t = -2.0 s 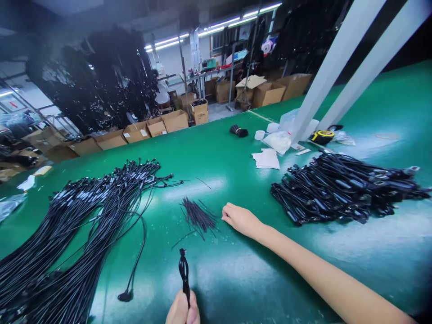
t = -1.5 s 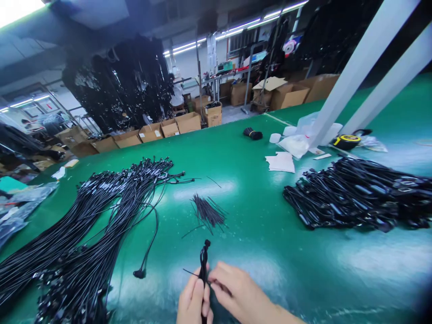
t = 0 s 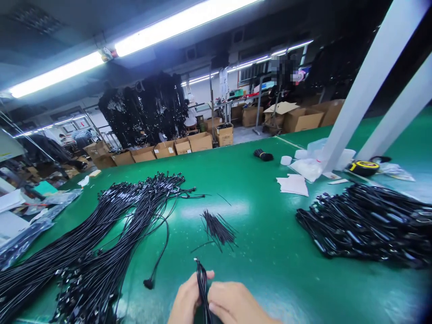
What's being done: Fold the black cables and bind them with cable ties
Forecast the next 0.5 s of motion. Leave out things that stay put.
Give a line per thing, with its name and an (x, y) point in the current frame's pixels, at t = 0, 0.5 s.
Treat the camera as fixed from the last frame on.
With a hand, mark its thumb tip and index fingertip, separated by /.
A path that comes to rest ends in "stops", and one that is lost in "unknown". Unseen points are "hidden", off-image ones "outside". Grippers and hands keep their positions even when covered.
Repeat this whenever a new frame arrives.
left hand: (204, 284)/(214, 284) (205, 294)/(211, 281)

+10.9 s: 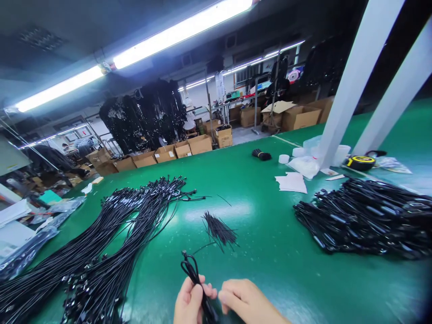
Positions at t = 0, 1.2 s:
left hand: (199, 282)/(202, 278) (110, 220)/(112, 218)
right hand: (220, 294)/(226, 310) (250, 227)/(248, 223)

